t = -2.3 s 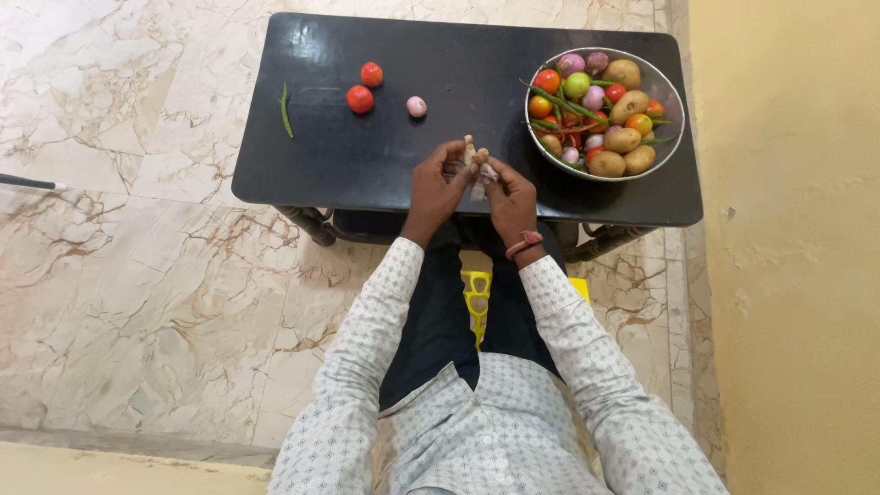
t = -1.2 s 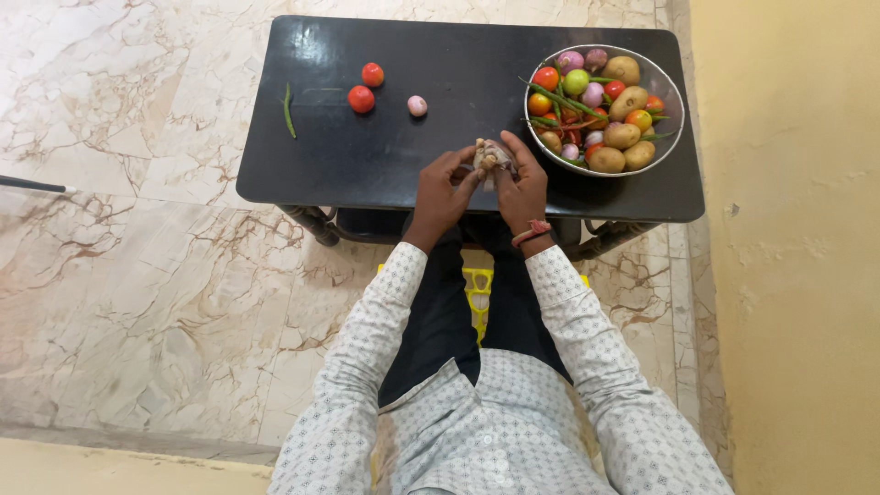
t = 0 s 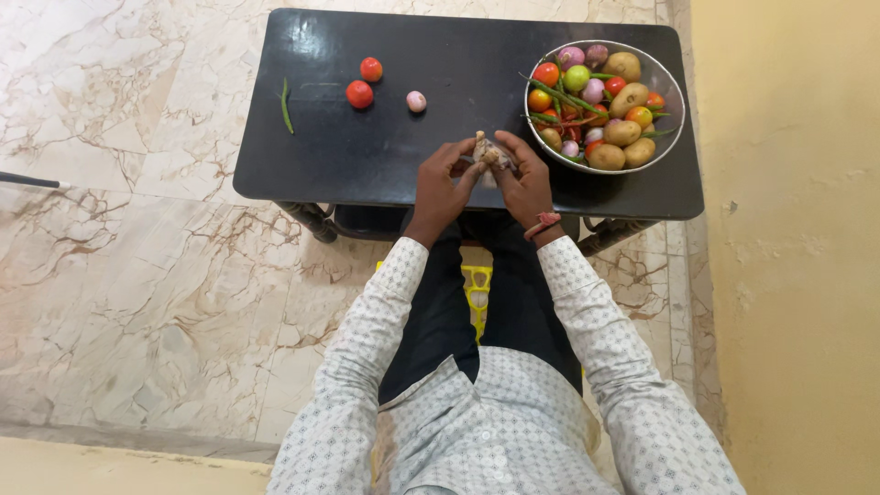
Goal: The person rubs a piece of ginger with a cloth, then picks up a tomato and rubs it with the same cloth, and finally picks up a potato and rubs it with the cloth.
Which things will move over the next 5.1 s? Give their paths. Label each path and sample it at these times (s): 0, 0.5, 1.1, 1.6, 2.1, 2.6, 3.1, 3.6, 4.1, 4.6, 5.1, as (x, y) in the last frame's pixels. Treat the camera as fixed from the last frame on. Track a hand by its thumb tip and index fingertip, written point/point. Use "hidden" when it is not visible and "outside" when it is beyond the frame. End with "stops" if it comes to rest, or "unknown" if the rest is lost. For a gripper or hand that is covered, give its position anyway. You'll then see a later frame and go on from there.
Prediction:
piece of ginger: (484, 150) (474, 154) (489, 159) (495, 160) (493, 157) (496, 157) (493, 163) (495, 171) (495, 163) (492, 161) (486, 166)
small checked cloth: (498, 159) (514, 149) (499, 164) (507, 162) (505, 159) (508, 159) (506, 162) (511, 165) (514, 171) (505, 188) (510, 168)
left hand: (484, 165)/(480, 136) (480, 163)/(472, 140) (488, 169)/(489, 157) (495, 169)/(496, 156) (494, 165)/(492, 148) (496, 164)/(496, 146) (491, 176)/(493, 158) (489, 182)/(496, 164) (489, 180)/(494, 158) (500, 172)/(482, 138) (493, 179)/(480, 146)
right hand: (492, 161)/(497, 133) (520, 148)/(520, 135) (503, 168)/(497, 152) (512, 160)/(506, 145) (506, 156)/(504, 144) (513, 157)/(507, 143) (512, 160)/(506, 148) (513, 160)/(506, 153) (522, 167)/(515, 155) (511, 172)/(510, 157) (514, 160)/(509, 149)

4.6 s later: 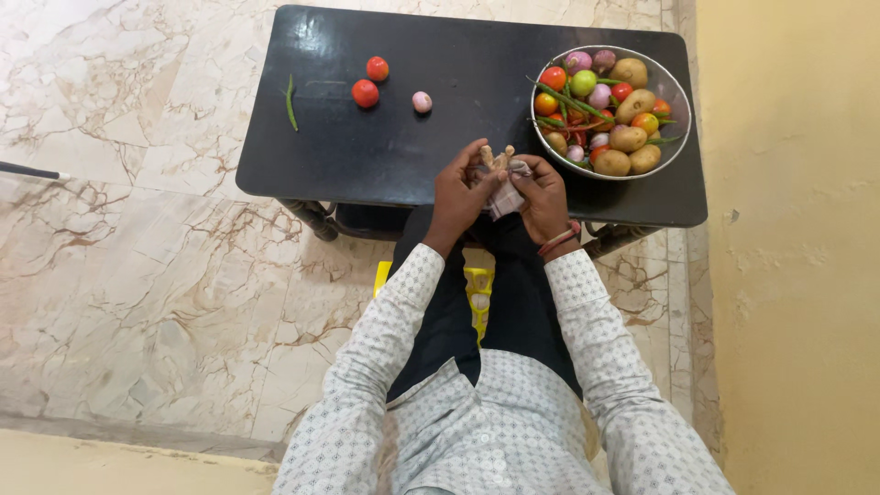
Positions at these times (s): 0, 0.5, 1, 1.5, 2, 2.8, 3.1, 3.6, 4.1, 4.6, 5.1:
piece of ginger: (496, 162) (490, 167) (491, 162) (492, 169) (483, 172) (490, 188) (489, 179) (508, 190) (496, 185) (485, 180) (481, 161)
small checked cloth: (509, 190) (514, 169) (500, 178) (510, 171) (504, 169) (514, 182) (511, 176) (509, 165) (509, 158) (508, 161) (512, 174)
left hand: (504, 173)/(486, 139) (497, 180)/(484, 147) (491, 176)/(476, 139) (491, 186)/(480, 150) (487, 186)/(483, 155) (488, 199)/(496, 176) (489, 188)/(492, 168) (504, 200)/(506, 180) (490, 181)/(495, 171) (489, 180)/(494, 171) (482, 168)/(479, 147)
right hand: (515, 174)/(514, 159) (518, 162)/(514, 150) (506, 182)/(498, 173) (506, 189)/(497, 185) (502, 195)/(492, 187) (509, 185)/(527, 124) (498, 181)/(525, 124) (511, 161)/(519, 131) (498, 185)/(490, 178) (500, 187)/(488, 179) (523, 175)/(517, 167)

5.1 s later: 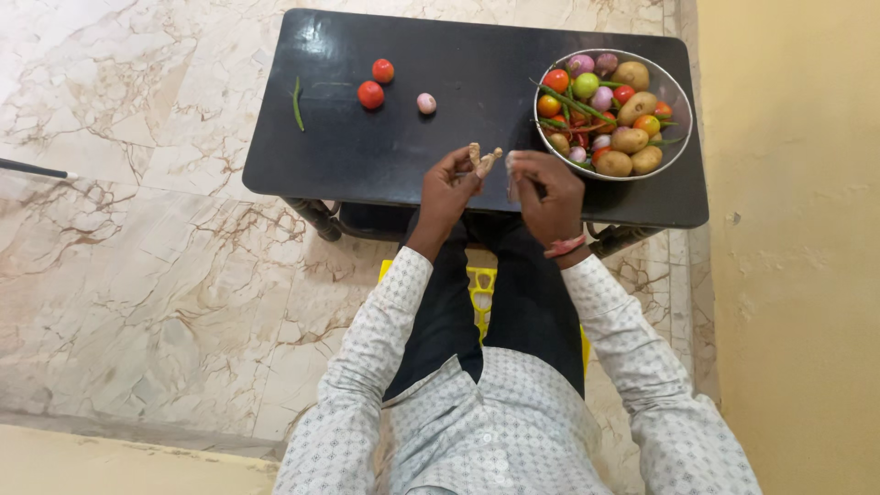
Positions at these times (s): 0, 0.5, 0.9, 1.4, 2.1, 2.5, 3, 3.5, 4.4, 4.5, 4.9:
piece of ginger: (483, 161) (476, 171) (485, 180) (490, 175) (496, 173) (499, 176) (485, 171) (473, 165) (475, 165) (476, 169) (478, 174)
small checked cloth: (513, 173) (493, 175) (500, 188) (506, 186) (512, 187) (517, 185) (504, 197) (502, 196) (491, 183) (496, 185) (495, 195)
left hand: (484, 167)/(480, 146) (477, 177)/(477, 162) (491, 186)/(490, 177) (493, 181)/(490, 168) (498, 180)/(492, 170) (500, 185)/(494, 176) (488, 179)/(483, 168) (472, 174)/(462, 147) (469, 172)/(468, 161) (470, 176)/(469, 164) (473, 180)/(465, 171)
right hand: (523, 174)/(518, 166) (501, 184)/(495, 177) (507, 180)/(504, 173) (513, 179)/(514, 171) (514, 177)/(528, 158) (518, 175)/(539, 148) (506, 186)/(522, 160) (508, 186)/(522, 162) (493, 184)/(503, 162) (497, 175)/(509, 149) (510, 180)/(513, 158)

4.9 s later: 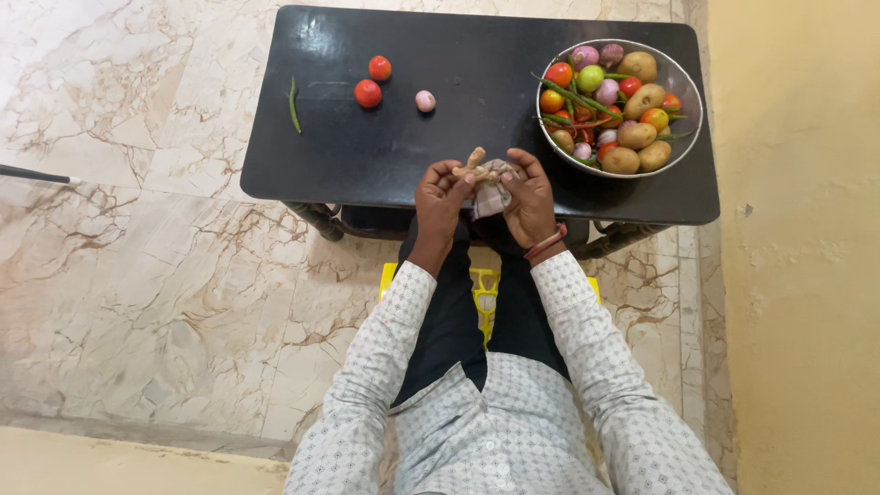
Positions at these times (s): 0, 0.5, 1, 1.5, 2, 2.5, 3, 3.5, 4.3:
piece of ginger: (474, 168) (434, 149) (461, 116) stops
left hand: (469, 175)/(461, 166) (441, 154)/(432, 155) (461, 119)/(457, 114) (446, 124)/(439, 111) (429, 115)/(422, 97) (434, 123)/(428, 100) (416, 105)/(397, 81) (369, 101)/(350, 81) (393, 85)/(371, 67)
right hand: (507, 174)/(510, 152) (514, 184)/(519, 172) (499, 194)/(503, 185) stops

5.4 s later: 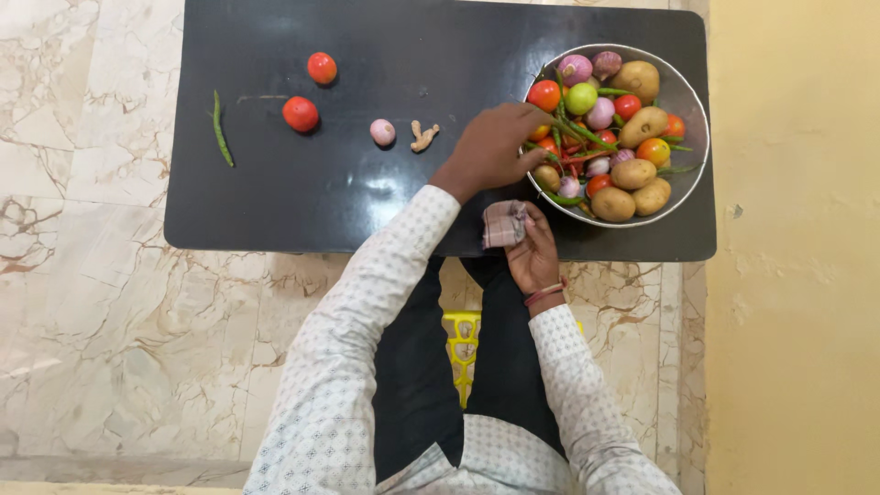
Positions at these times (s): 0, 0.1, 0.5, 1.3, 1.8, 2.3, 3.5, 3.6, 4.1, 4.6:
small checked cloth: (505, 223) (506, 220) (508, 226) (509, 232) (506, 223) (498, 232) (461, 278) (456, 278) (458, 287) (470, 271)
orange-yellow tomato: (539, 129) hidden hidden hidden (523, 158) (481, 231) (445, 235) stops
left hand: (542, 155)/(547, 119) (556, 168)/(569, 136) (552, 164)/(562, 134) (541, 128)/(545, 109) (530, 179)/(521, 149) (491, 258)/(478, 216) (462, 270)/(439, 232) stops
right hand: (529, 222)/(525, 204) (523, 225)/(530, 200) (521, 225)/(522, 211) (517, 226)/(517, 212) (516, 220)/(520, 210) (506, 239)/(497, 205) (497, 326)/(474, 236) (475, 332)/(471, 237) (485, 336)/(478, 245) (482, 323)/(481, 240)

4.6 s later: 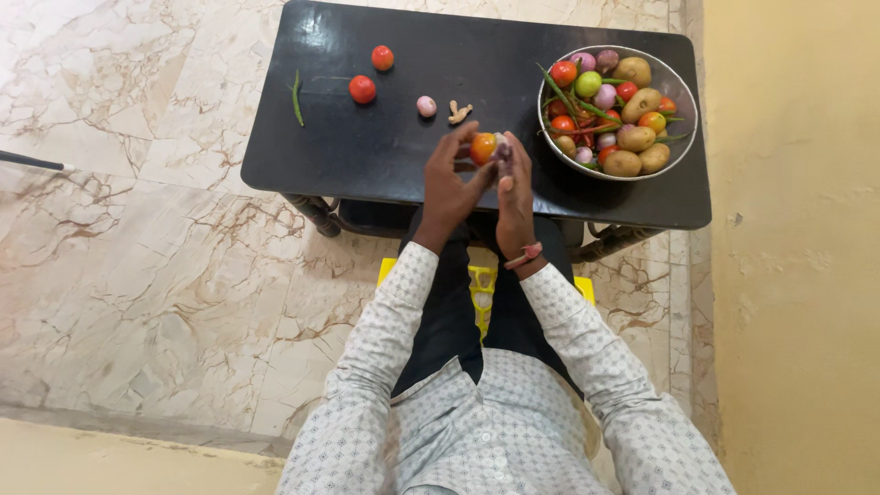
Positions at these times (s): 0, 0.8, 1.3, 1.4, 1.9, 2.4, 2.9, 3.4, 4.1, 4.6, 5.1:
small checked cloth: (502, 150) (521, 147) (512, 153) (509, 154) (512, 148) (515, 146) (514, 147) (504, 154) (505, 159) (511, 151) (510, 150)
orange-yellow tomato: (483, 147) (502, 157) (500, 171) (488, 149) (498, 155) (502, 160) (499, 153) (490, 149) (490, 153) (502, 164) (502, 164)
left hand: (496, 161)/(480, 125) (510, 172)/(494, 128) (505, 185)/(498, 144) (500, 170)/(487, 135) (501, 172)/(492, 133) (508, 176)/(499, 138) (508, 173)/(495, 137) (504, 170)/(492, 135) (499, 171)/(488, 137) (510, 181)/(504, 145) (511, 176)/(503, 143)
right hand: (511, 180)/(510, 137) (538, 164)/(515, 134) (525, 155)/(508, 136) (518, 158)/(506, 138) (522, 148)/(508, 128) (526, 144)/(510, 126) (524, 145)/(509, 129) (513, 155)/(506, 136) (509, 162)/(503, 141) (520, 146)/(509, 132) (516, 148)/(506, 133)

